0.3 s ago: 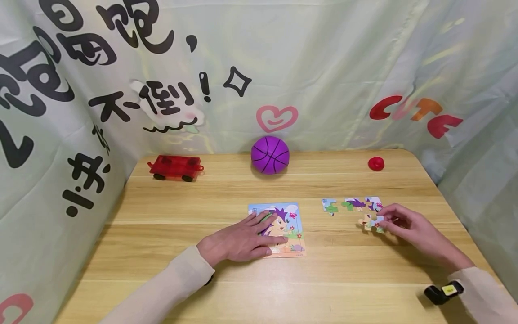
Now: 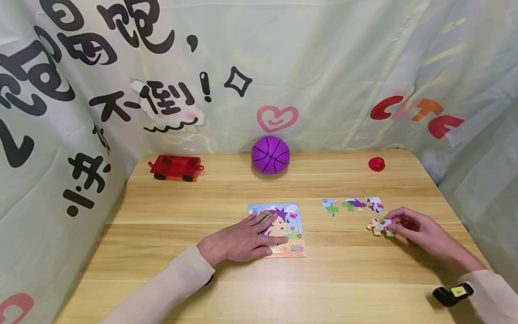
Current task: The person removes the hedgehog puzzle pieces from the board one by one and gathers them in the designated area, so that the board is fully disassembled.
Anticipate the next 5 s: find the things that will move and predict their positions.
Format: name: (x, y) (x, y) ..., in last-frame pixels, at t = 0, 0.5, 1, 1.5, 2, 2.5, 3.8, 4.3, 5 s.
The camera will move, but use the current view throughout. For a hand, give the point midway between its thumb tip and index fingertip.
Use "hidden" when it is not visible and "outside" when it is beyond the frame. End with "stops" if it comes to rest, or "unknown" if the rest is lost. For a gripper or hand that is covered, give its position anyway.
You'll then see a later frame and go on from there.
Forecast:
right hand: (394, 223) (397, 222) (393, 224) (392, 223) (392, 223) (393, 222) (356, 215) (308, 224) (285, 225)

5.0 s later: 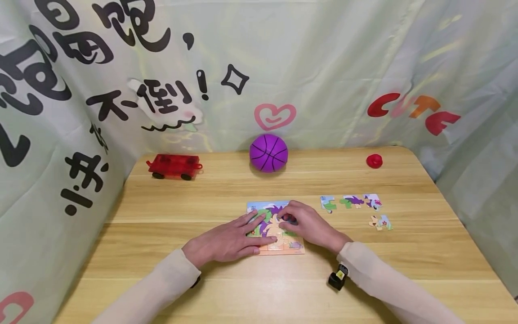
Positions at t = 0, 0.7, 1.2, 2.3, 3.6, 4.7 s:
puzzle piece with peach hedgehog body: (274, 226) (273, 226) (273, 226) (293, 216) (355, 223) (359, 223)
right hand: (283, 223) (283, 223) (283, 222) (302, 213) (365, 221) (368, 220)

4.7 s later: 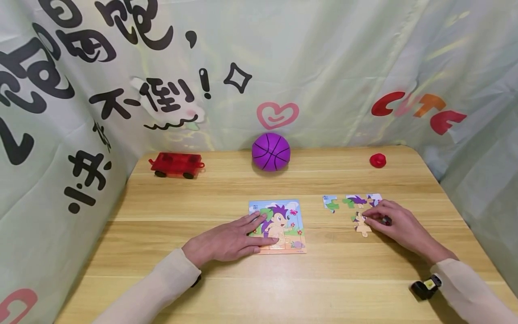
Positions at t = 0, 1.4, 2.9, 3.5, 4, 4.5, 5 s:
right hand: (371, 220) (374, 217) (373, 219) (372, 219) (337, 216) (293, 221) (282, 225)

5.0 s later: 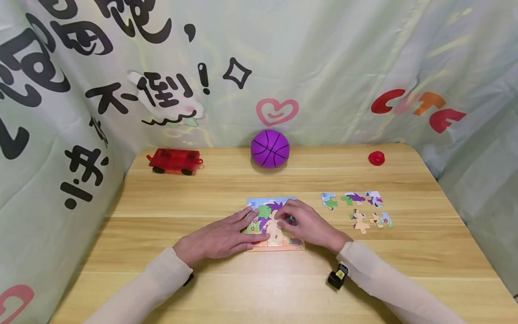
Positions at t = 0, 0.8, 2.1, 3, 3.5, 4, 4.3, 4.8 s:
puzzle edge piece with purple spines and flower: (257, 225) (257, 225) (257, 225) (258, 225) (258, 225) (258, 223) (263, 215) (296, 212)
right hand: (281, 222) (275, 223) (272, 224) (273, 224) (272, 224) (271, 221) (278, 218) (311, 214)

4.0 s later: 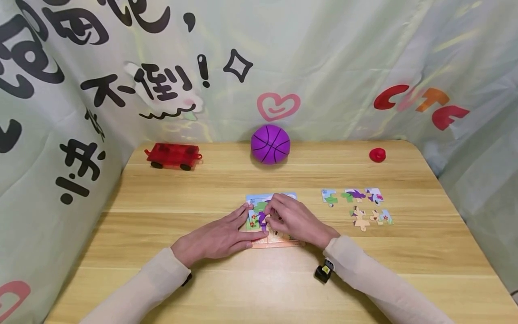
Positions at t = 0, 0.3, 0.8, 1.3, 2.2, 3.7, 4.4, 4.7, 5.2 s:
puzzle edge piece with purple spines and flower: (258, 220) (263, 212) (296, 209) (331, 214) (335, 218) stops
right hand: (271, 218) (278, 215) (312, 211) (346, 217) (349, 220) stops

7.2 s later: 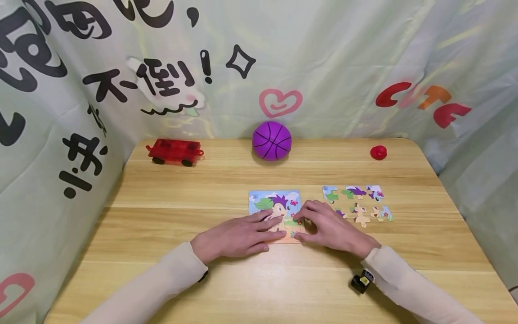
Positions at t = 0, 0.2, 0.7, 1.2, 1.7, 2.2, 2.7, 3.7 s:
orange puzzle corner piece with purple rock: (295, 230) (295, 230) (294, 230) (294, 230) (295, 229) (295, 229) (319, 225) (389, 236)
right hand: (298, 230) (299, 230) (300, 233) (300, 231) (301, 230) (303, 227) (332, 223) (405, 235)

